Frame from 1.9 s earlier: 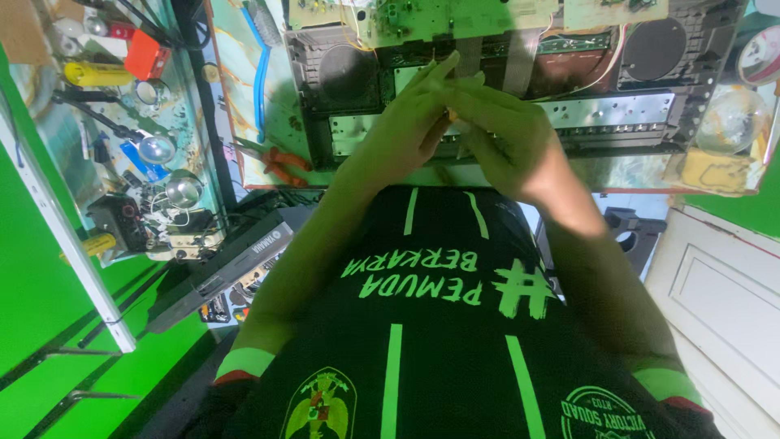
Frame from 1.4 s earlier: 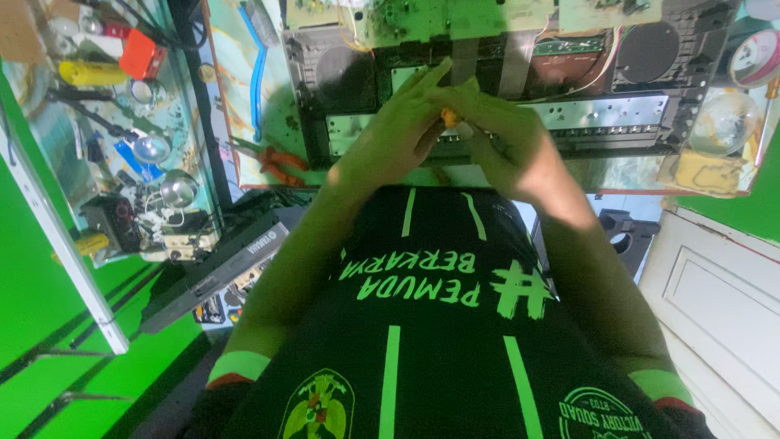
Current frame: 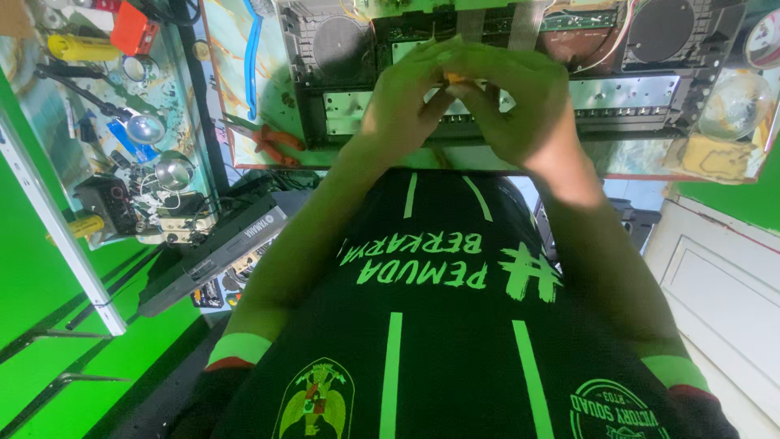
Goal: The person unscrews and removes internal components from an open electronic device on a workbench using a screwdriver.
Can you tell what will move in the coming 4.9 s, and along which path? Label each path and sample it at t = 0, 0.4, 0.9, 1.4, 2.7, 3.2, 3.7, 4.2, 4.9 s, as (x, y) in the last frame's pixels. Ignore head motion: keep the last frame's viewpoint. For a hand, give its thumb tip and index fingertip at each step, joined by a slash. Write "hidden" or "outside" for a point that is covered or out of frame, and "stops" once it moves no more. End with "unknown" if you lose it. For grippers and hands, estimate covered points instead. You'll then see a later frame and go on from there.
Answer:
orange and black screwdriver: (453, 78) (450, 84) (450, 76) (555, 75) (506, 66) outside outside outside (447, 45)
white mug with screws: hidden hidden hidden hidden outside outside outside outside (509, 65)
left hand: (458, 89)/(465, 67) (455, 88)/(461, 62) (456, 83)/(463, 51) (493, 91)/(508, 70) (470, 84)/(461, 76) (470, 3)/(452, 49) outside outside/(454, 16) (445, 82)/(463, 80)
right hand: (453, 89)/(454, 65) (460, 87)/(451, 72) (456, 77)/(451, 64) (589, 75)/(620, 59) (526, 52)/(531, 48) outside outside outside (535, 108)/(533, 107)

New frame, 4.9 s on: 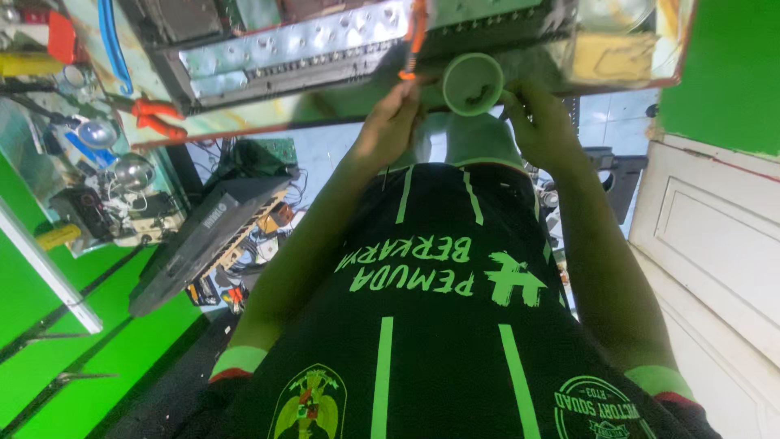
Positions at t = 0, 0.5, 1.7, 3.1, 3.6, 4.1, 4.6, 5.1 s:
orange and black screwdriver: (413, 51) (438, 59) (427, 70) (426, 66) (424, 65) (426, 64) (423, 64) (417, 60)
white mug with screws: (473, 84) (467, 77) (448, 80) (416, 101) (416, 102) (421, 100) (419, 99) (419, 91)
left hand: (416, 89)/(434, 82) (435, 87)/(436, 88) (431, 94)/(433, 76) (420, 97)/(421, 86) (421, 95)/(423, 87) (423, 98)/(426, 92) (421, 96)/(424, 86) (418, 91)/(420, 82)
right hand: (506, 101)/(504, 98) (497, 88)/(495, 83) (484, 80)/(483, 64) (426, 107)/(434, 108) (439, 110)/(444, 107) (446, 111)/(444, 108) (446, 112)/(440, 114) (438, 106)/(439, 109)

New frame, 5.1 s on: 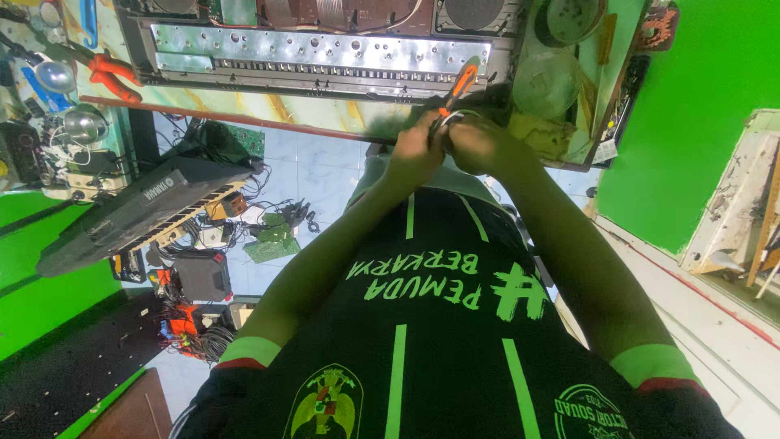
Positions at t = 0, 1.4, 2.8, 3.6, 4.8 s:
orange and black screwdriver: (451, 98) (486, 148) (518, 145) (589, 246) (608, 231)
white mug with screws: (455, 126) (599, 192) stops
left hand: (444, 125)/(447, 117) (454, 144)/(451, 148) (447, 139)/(446, 140) (450, 84)/(451, 87) (440, 68)/(459, 73)
right hand: (454, 143)/(453, 147) (472, 150)/(458, 128) (487, 165)/(499, 141) (520, 176)/(513, 165) (525, 153)/(534, 143)

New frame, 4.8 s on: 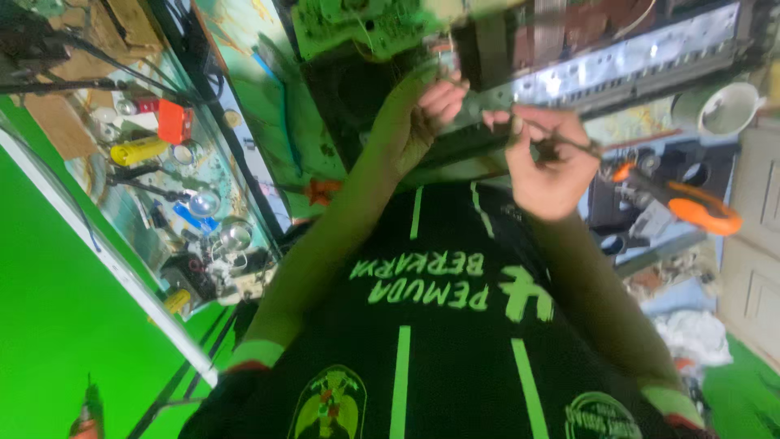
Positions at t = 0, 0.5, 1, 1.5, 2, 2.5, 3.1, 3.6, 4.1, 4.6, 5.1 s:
orange and black screwdriver: (634, 178) (630, 171) (615, 175) (601, 185) (602, 182) (547, 181) (501, 182) (494, 169) (494, 160) (501, 147) (517, 126)
left hand: (420, 86)/(444, 81) (424, 84)/(440, 78) (425, 88)/(439, 81) (424, 83)/(444, 85) (406, 78)/(425, 71) (435, 126)/(425, 88) (435, 107)/(434, 82) (435, 103)/(435, 74) (433, 102)/(433, 73) (434, 105)/(434, 77) (429, 121)/(423, 80)
right hand: (514, 132)/(520, 119) (513, 128)/(518, 114) (482, 123)/(488, 117) (472, 116)/(480, 111) (480, 112)/(488, 107) (464, 126)/(472, 122) (455, 113)/(460, 110) (451, 101)/(457, 98) (448, 101)/(453, 98) (456, 102)/(458, 96) (471, 116)/(457, 99)

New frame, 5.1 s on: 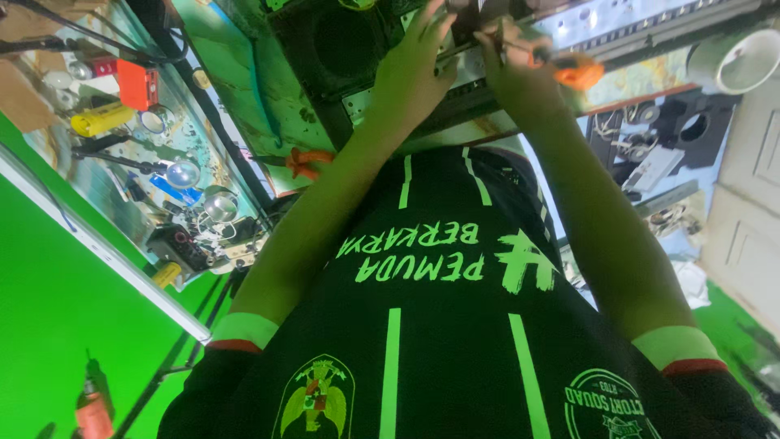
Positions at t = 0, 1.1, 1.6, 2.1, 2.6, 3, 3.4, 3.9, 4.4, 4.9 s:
orange and black screwdriver: (558, 68) (468, 36) (458, 41) (454, 47) (468, 52) (483, 28) (464, 35) (474, 27) (466, 45) (454, 41)
left hand: (455, 66)/(452, 13) (464, 58)/(459, 40) (447, 58)/(455, 35) (454, 50)/(453, 30) (472, 60)/(471, 34) (470, 41)/(468, 3) (470, 42)/(462, 19) (471, 41)/(468, 7) (473, 59)/(460, 36) (458, 62)/(448, 26)
right hand: (503, 57)/(488, 36) (521, 14)/outside (471, 52)/(448, 33) (471, 52)/(447, 28) (481, 62)/(456, 37) (468, 47)/(472, 16) (463, 55)/(466, 20) (465, 41)/(468, 4) (447, 47)/(439, 29) (458, 53)/(439, 18)

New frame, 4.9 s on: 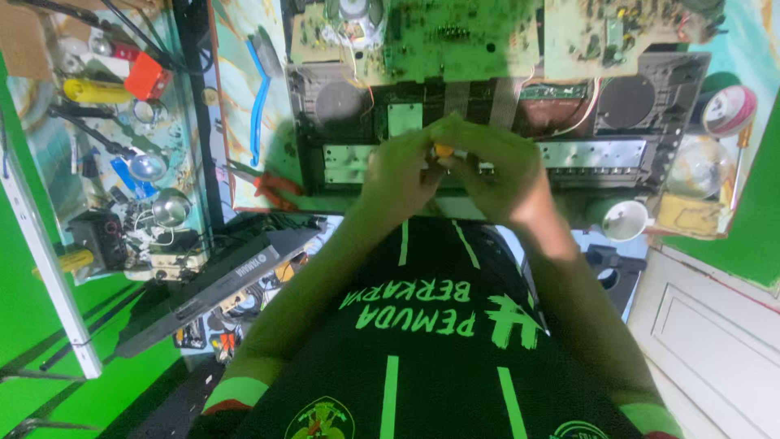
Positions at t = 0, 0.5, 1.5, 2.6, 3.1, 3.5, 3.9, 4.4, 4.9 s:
orange and black screwdriver: (442, 150) (430, 153) (413, 152) (395, 128) (334, 160) (306, 138) (383, 156) (405, 183) (395, 168)
white mug with screws: (622, 219) (622, 219) (622, 219) (622, 219) (622, 219) (622, 219) (622, 219) (622, 219) (431, 187)
left hand: (441, 165)/(439, 138) (431, 158)/(429, 128) (410, 159)/(413, 147) (410, 140)/(402, 136) (381, 166)/(393, 156) (337, 155)/(350, 156) (380, 180)/(385, 178) (399, 214)/(389, 215) (395, 186)/(385, 195)
right hand: (445, 159)/(439, 133) (444, 161)/(429, 136) (421, 159)/(404, 135) (446, 149)/(437, 127) (435, 195)/(428, 181) (461, 185)/(464, 179) (457, 198)/(463, 197) (447, 200)/(452, 191) (435, 180)/(437, 168)

